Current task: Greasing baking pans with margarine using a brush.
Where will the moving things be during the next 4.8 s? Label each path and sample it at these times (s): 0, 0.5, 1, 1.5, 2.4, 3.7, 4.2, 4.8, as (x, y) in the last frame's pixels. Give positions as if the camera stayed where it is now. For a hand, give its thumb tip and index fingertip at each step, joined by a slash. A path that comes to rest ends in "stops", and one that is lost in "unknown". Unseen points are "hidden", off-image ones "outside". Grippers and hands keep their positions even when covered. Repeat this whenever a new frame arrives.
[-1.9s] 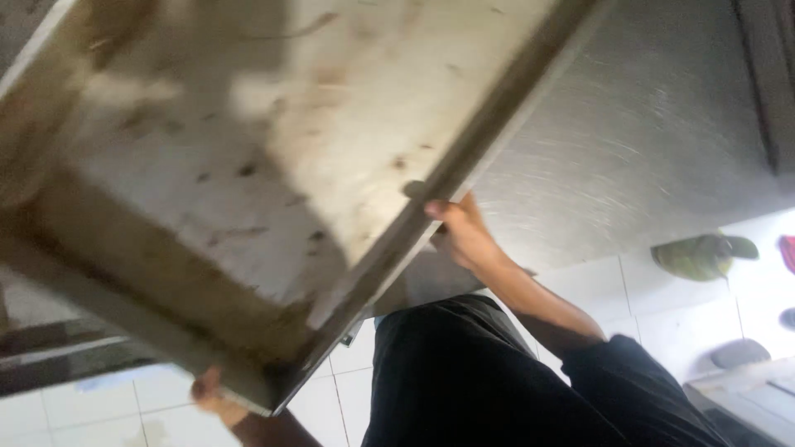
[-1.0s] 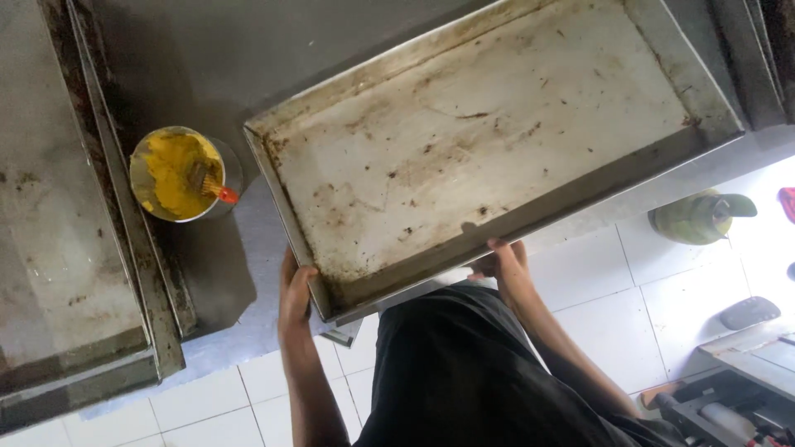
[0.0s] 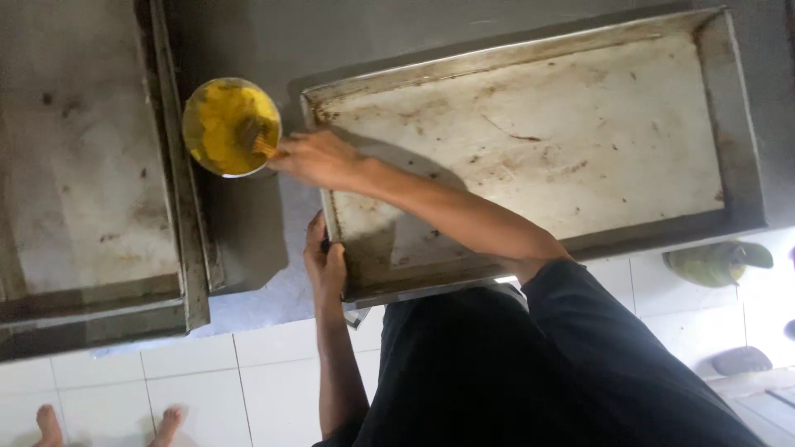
rectangular metal baking pan: (528, 155) (521, 156) (527, 155) (533, 162) (525, 176) stops
pastry brush with orange handle: (265, 148) (245, 138) (245, 116) (494, 140) (535, 126) hidden (407, 109) (449, 109)
left hand: (334, 248)/(328, 211) (333, 250)/(327, 212) (336, 249)/(332, 212) (338, 246)/(330, 210) (333, 225)/(328, 208) (331, 227)/(327, 209) stops
right hand: (292, 176)/(262, 157) (252, 145)/(234, 142) (265, 130)/(250, 117) (509, 127)/(499, 120) (532, 135)/(519, 129) (690, 80)/(694, 76) (398, 124)/(404, 119) (443, 115)/(438, 108)

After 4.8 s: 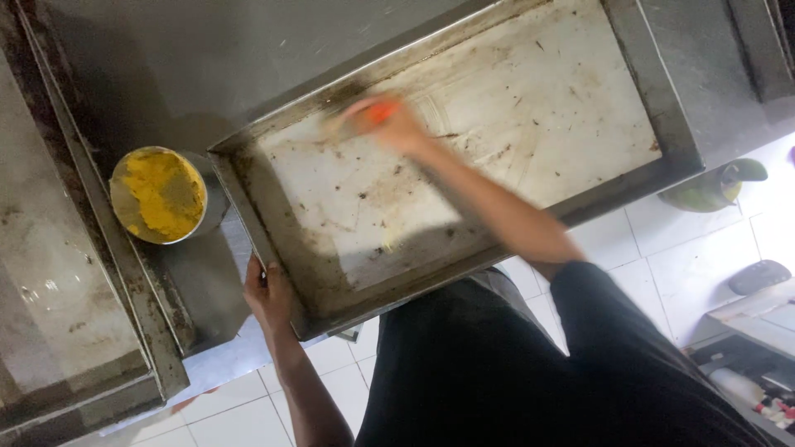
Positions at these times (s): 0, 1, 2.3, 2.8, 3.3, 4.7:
pastry brush with orange handle: (356, 120) (367, 132) (604, 72) (573, 79) (325, 177) (574, 88)
right hand: (353, 127)/(347, 122) (369, 160)/(374, 161) (603, 63)/(593, 64) (562, 95)/(585, 86) (325, 193)/(320, 183) (559, 93)/(568, 94)

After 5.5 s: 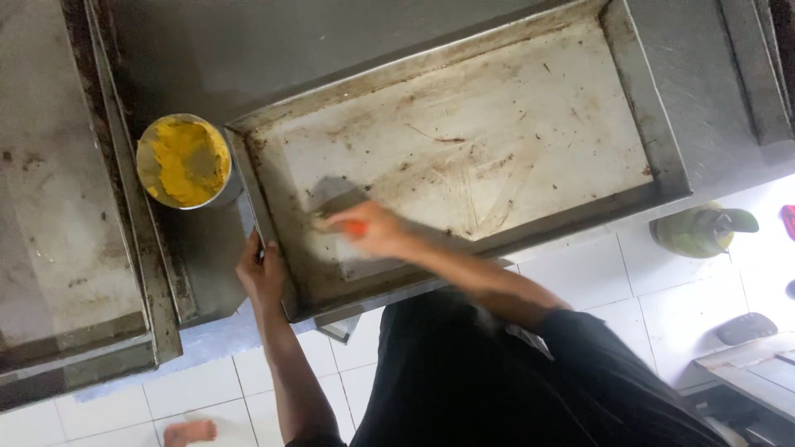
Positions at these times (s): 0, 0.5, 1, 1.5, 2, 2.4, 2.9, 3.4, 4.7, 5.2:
pastry brush with orange handle: (338, 226) (608, 133) (577, 164) (334, 245) (421, 206) (630, 153) (547, 201) (319, 266) (568, 191) (346, 254)
right hand: (346, 240)/(326, 229) (604, 135)/(589, 127) (565, 173)/(574, 161) (333, 252)/(317, 242) (429, 217)/(406, 200) (615, 161)/(606, 151) (535, 212)/(536, 196) (321, 272)/(304, 264) (557, 193)/(555, 180) (341, 261)/(330, 254)

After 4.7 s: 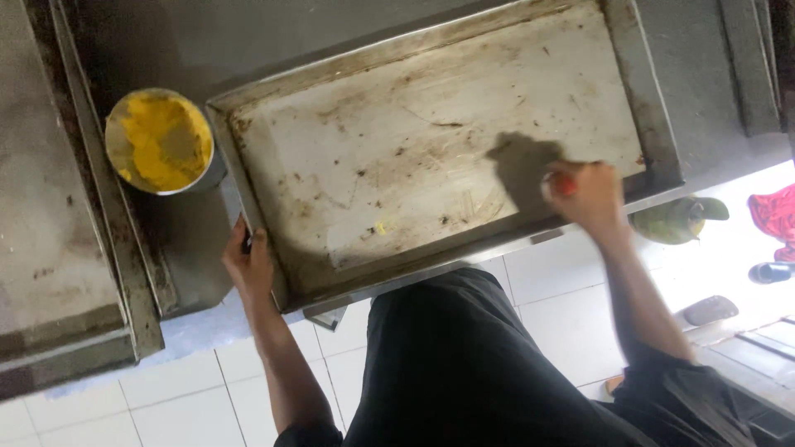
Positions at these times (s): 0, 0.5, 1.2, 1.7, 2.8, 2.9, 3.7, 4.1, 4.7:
pastry brush with orange handle: (562, 179) (337, 242) (523, 189) (649, 154) (412, 237) (455, 221) (553, 205) (381, 254) (430, 196)
right hand: (551, 181)/(549, 167) (332, 250)/(320, 242) (529, 207)/(509, 187) (640, 167)/(636, 155) (412, 248)/(399, 237) (450, 235)/(439, 222) (540, 210)/(541, 203) (380, 269)/(367, 260) (427, 203)/(414, 198)

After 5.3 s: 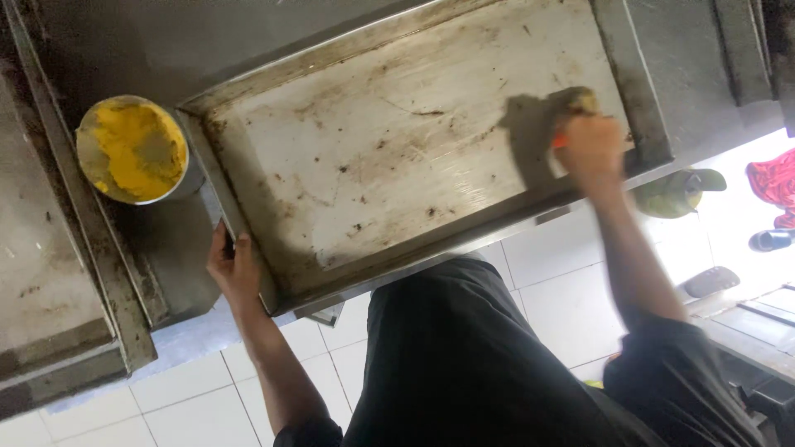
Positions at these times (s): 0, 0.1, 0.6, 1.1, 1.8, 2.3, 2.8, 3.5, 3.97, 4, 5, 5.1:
pastry brush with orange handle: (571, 122) (523, 132) (301, 232) (385, 159) (618, 52) (394, 130) (332, 185) (615, 37) (457, 78) (437, 85) (493, 58) (544, 42)
right hand: (565, 145)/(576, 144) (513, 161)/(523, 155) (311, 254)/(316, 248) (380, 169)/(370, 162) (612, 46)/(606, 42) (383, 151)/(402, 151) (332, 198)/(315, 188) (622, 38)/(609, 31) (451, 100)/(454, 92) (432, 106)/(434, 98) (487, 53)/(474, 55) (539, 39)/(527, 36)

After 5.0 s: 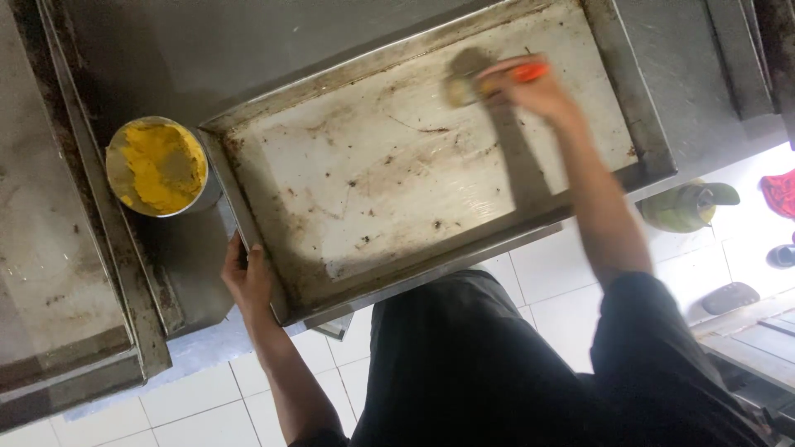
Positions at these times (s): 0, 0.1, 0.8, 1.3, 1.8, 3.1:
pastry brush with orange handle: (497, 81) (548, 64) (387, 124) (287, 174) (532, 79) (341, 150)
right hand: (491, 77)/(478, 79) (542, 61)/(530, 59) (385, 146)/(388, 144) (284, 192)/(271, 182) (527, 77)/(516, 72) (335, 161)/(321, 148)

